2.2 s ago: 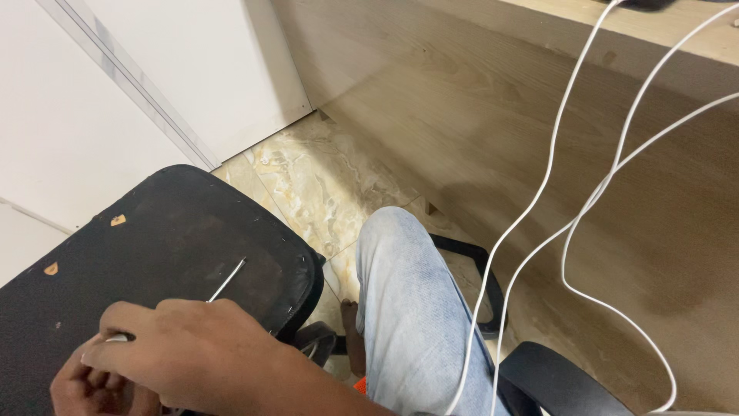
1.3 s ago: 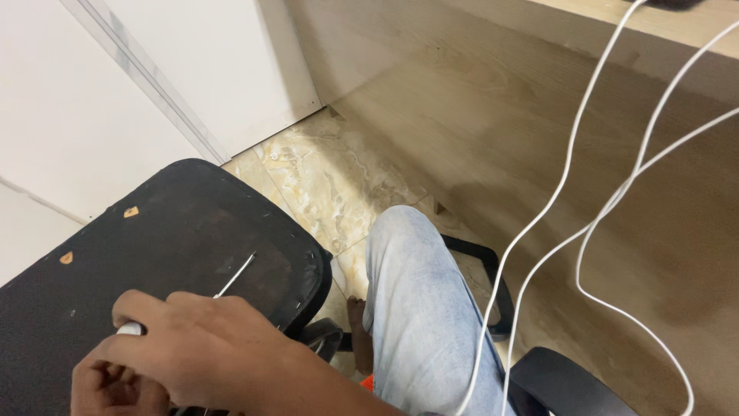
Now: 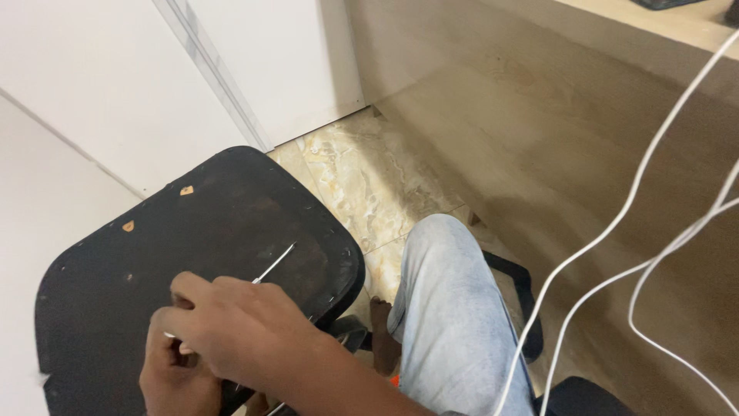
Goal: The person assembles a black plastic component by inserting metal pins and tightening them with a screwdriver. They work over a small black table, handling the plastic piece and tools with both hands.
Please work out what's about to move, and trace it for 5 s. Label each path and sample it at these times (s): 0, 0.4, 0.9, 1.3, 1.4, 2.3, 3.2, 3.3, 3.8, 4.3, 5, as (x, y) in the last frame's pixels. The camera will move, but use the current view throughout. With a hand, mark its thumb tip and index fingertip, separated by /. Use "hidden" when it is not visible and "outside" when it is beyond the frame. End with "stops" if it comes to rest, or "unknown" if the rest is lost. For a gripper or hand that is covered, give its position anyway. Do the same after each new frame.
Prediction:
black and red screwdriver with silver cap: (173, 336) (180, 335) (179, 313) (176, 323) (175, 326) (169, 350) (175, 339) (173, 339) hidden hidden (172, 328)
left hand: (216, 333)/(196, 316) (220, 323)/(188, 302) (206, 316)/(176, 306) (212, 330)/(181, 311) (210, 331)/(178, 311) (203, 346)/(185, 323) (206, 337)/(187, 317) (206, 339)/(195, 323) (205, 338)/(189, 317) (199, 330)/(191, 316) (201, 330)/(184, 311)
right hand: (193, 347)/(166, 332) (190, 347)/(169, 319) (193, 347)/(148, 329) (194, 348)/(164, 334) (201, 347)/(160, 330) (190, 355)/(158, 339) (180, 345)/(157, 328) (182, 361)/(176, 335) (173, 343)/(139, 321) (189, 345)/(144, 325) (194, 336)/(160, 323)

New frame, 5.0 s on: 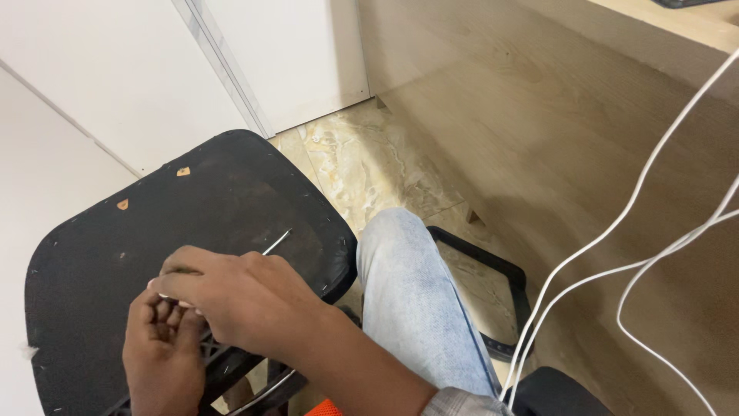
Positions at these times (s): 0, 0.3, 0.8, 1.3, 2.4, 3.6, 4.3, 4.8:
black and red screwdriver with silver cap: (165, 297) (162, 304) (165, 304) (168, 305) (185, 261) (328, 333) (374, 300) (380, 312)
left hand: (194, 303)/(178, 283) (190, 304)/(167, 286) (211, 297)/(187, 269) (202, 299)/(185, 280) (256, 306)/(250, 285) (257, 310)/(251, 294) (263, 358)/(240, 300) (259, 357)/(238, 306)
right hand: (187, 307)/(153, 291) (177, 310)/(149, 294) (186, 315)/(156, 292) (167, 316)/(159, 294) (191, 296)/(175, 277) (291, 241)/(293, 249) (334, 236)/(346, 254) (337, 251)/(349, 262)

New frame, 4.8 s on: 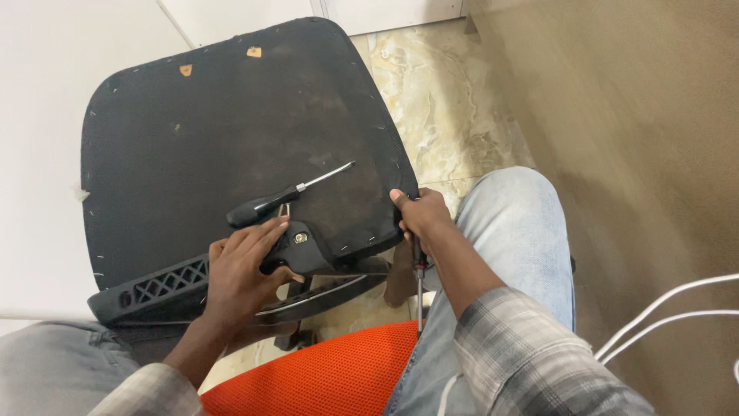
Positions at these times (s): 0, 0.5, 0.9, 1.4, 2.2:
black and red screwdriver with silver cap: (419, 265) (331, 193) (308, 169) (272, 187) (258, 181)
left hand: (294, 278)/(282, 223) (313, 252)/(299, 225) (302, 235)/(301, 220) (298, 235)/(291, 234) (299, 233)/(295, 228)
right hand: (389, 192)/(398, 205) (332, 158)/(345, 143) (280, 154)/(295, 136) (257, 189)/(253, 167) (254, 231)/(213, 153)

